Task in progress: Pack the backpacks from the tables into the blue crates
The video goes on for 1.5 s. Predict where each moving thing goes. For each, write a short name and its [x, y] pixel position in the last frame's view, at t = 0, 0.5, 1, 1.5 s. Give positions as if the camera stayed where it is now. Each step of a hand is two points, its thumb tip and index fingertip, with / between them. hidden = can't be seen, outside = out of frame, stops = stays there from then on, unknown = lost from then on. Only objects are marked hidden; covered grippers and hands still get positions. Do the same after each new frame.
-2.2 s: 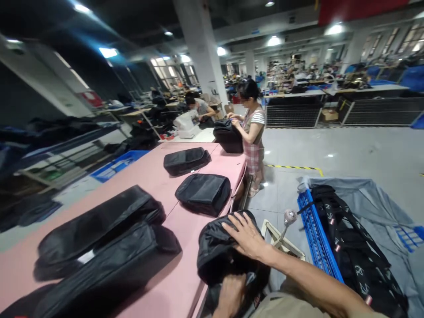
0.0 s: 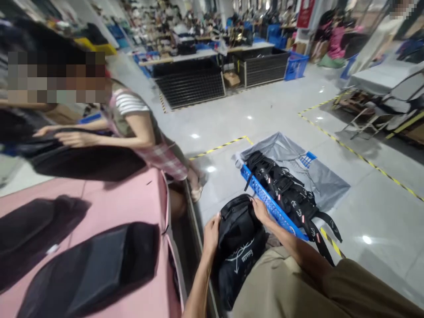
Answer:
black backpack with white scribble print: [240, 247] [235, 251] [246, 249] [259, 243]
left hand: [221, 215]/[221, 225] [204, 235]/[203, 244] [220, 262]/[219, 267] unknown
right hand: [253, 200]/[252, 207] [237, 196]/[248, 205] [264, 208]/[266, 211] [285, 225]/[276, 222]

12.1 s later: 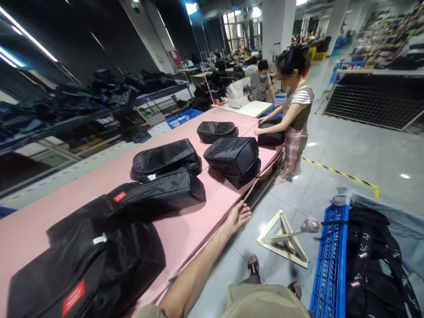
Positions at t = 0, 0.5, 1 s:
inside-out black backpack: [232, 155] [220, 162] [205, 172]

